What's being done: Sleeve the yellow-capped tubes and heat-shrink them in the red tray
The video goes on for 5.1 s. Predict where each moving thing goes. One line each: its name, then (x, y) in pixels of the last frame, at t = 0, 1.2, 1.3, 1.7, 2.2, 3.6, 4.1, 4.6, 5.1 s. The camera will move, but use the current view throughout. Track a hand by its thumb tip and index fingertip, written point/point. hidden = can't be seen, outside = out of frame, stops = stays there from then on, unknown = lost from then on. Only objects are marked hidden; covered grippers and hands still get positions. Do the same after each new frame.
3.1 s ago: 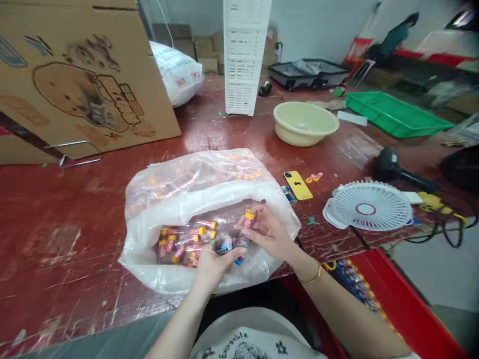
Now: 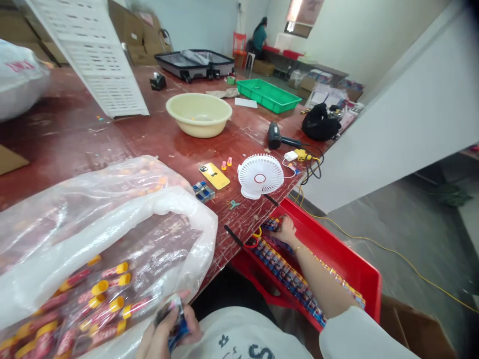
stack of blue printed sleeves: (172, 321) (119, 330) (118, 329) (123, 325) (131, 321) (135, 296) (159, 284) (68, 350) outside
yellow-capped tube: hidden (150, 259) (143, 267) (140, 283) (141, 281) (161, 286) (286, 238) hidden hidden
left hand: (184, 300)/(187, 295) (148, 310)/(150, 307) (152, 309)/(150, 309) (153, 305)/(154, 307) (158, 304)/(154, 303) (147, 290)/(164, 281) (179, 281)/(176, 273) (92, 330)/(105, 317) (85, 337)/(99, 324)
right hand: (270, 232)/(280, 219) (150, 266)/(159, 251) (147, 273)/(149, 263) (138, 280)/(150, 265) (138, 286)/(145, 275) (154, 321)/(157, 274) (279, 241)/(291, 231) (251, 248)/(256, 243) (139, 297)/(131, 275)

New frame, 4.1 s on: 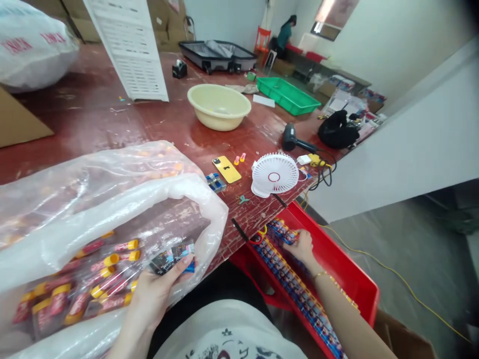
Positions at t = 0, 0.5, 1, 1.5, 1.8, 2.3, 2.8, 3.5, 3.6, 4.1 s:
stack of blue printed sleeves: (174, 259) (95, 302) (85, 309) (130, 282) (134, 282) (135, 285) (138, 275) (151, 288) (152, 281) (161, 272)
yellow-capped tube: hidden hidden (153, 257) (152, 234) (140, 243) (148, 255) (167, 260) (229, 237) (262, 228) (287, 233)
left hand: (193, 259)/(188, 253) (118, 288)/(125, 281) (112, 293)/(120, 286) (157, 273)/(157, 275) (164, 279)/(154, 281) (159, 272)/(162, 267) (164, 262)/(173, 255) (167, 267)/(172, 257) (171, 266)/(173, 257) (182, 263)/(181, 254)
right hand: (283, 240)/(296, 232) (258, 241)/(263, 237) (154, 268)/(148, 247) (155, 242)/(156, 233) (147, 247)/(144, 238) (146, 255)/(159, 240) (162, 288)/(165, 246) (218, 250)/(237, 225) (250, 239)/(271, 222) (280, 240)/(295, 230)

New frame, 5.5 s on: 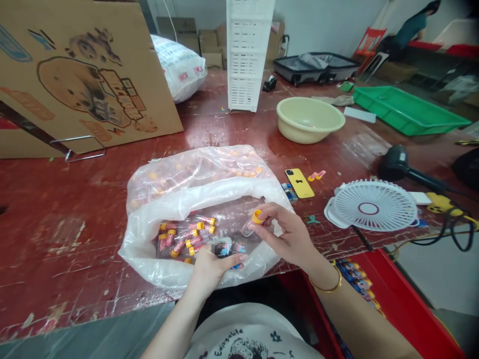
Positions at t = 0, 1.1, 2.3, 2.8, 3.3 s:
stack of blue printed sleeves: (227, 250) (231, 248) (212, 246) (177, 254) (223, 247)
yellow-capped tube: (252, 222) (249, 245) hidden hidden hidden
left hand: (250, 257)/(239, 257) (253, 242)/(254, 244) (225, 241)/(219, 235) (190, 245)/(190, 239) (238, 244)/(236, 243)
right hand: (255, 228)/(259, 224) (238, 267)/(248, 234) (354, 275)/(374, 271) (205, 257)/(194, 247) (256, 227)/(266, 216)

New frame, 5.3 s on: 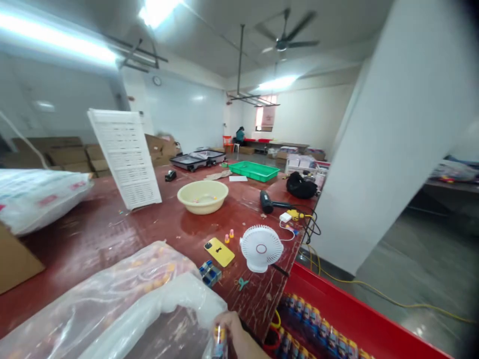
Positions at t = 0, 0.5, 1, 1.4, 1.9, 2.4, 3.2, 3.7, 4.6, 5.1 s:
yellow-capped tube: (219, 340) (357, 341) (329, 331) hidden hidden hidden hidden hidden hidden hidden
yellow-capped tube: hidden hidden hidden hidden hidden outside outside outside (231, 347) (338, 339)
right hand: outside/(214, 336) (354, 354)/(356, 328) (328, 346)/(331, 316) outside outside outside/(161, 356) outside outside outside/(235, 322) (335, 357)/(342, 334)

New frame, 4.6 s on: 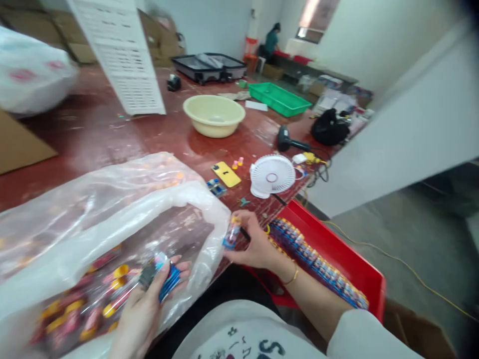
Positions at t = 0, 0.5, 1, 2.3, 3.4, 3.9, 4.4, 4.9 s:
stack of blue printed sleeves: (159, 275) (177, 268) (129, 299) (146, 287) (145, 280) (155, 278) (153, 279) (172, 274)
yellow-capped tube: (232, 232) (306, 245) hidden hidden hidden hidden hidden hidden
yellow-capped tube: hidden hidden hidden (162, 251) (163, 277) (175, 260) (174, 260) (268, 211)
left hand: (176, 261)/(178, 257) (195, 260)/(188, 257) (146, 285)/(141, 278) (171, 276)/(164, 287) (160, 257)/(177, 255) (171, 267)/(181, 262) (167, 268)/(182, 262) (188, 262)/(189, 251)
right hand: (228, 251)/(237, 219) (299, 252)/(310, 243) (184, 257)/(181, 251) (158, 253)/(170, 239) (163, 307)/(162, 262) (171, 286)/(171, 249) (174, 285)/(173, 249) (271, 208)/(274, 209)

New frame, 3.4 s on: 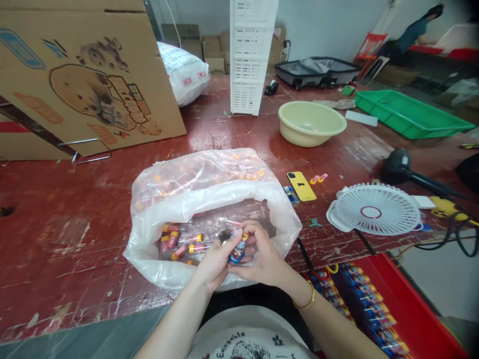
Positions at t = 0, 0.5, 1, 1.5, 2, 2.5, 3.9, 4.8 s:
stack of blue printed sleeves: (228, 242) (234, 245) (232, 245) (243, 249) (247, 247) (198, 242) (230, 244) (236, 243)
yellow-capped tube: (239, 247) (250, 239) (249, 239) (354, 243) (410, 330) hidden hidden hidden
yellow-capped tube: hidden (236, 221) (236, 221) (236, 221) (236, 221) (235, 224) (252, 216) (250, 241)
left hand: (245, 231)/(250, 236) (251, 244)/(252, 244) (248, 243)/(252, 244) (261, 247)/(256, 238) (262, 248)/(257, 244) (212, 239)/(212, 235) (247, 248)/(238, 249) (253, 239)/(256, 241)
right hand: (232, 270)/(241, 235) (240, 258)/(250, 229) (242, 258)/(251, 230) (362, 242)/(363, 244) (417, 313)/(422, 310) (242, 232)/(238, 228) (254, 216)/(256, 215) (239, 263)/(252, 230)

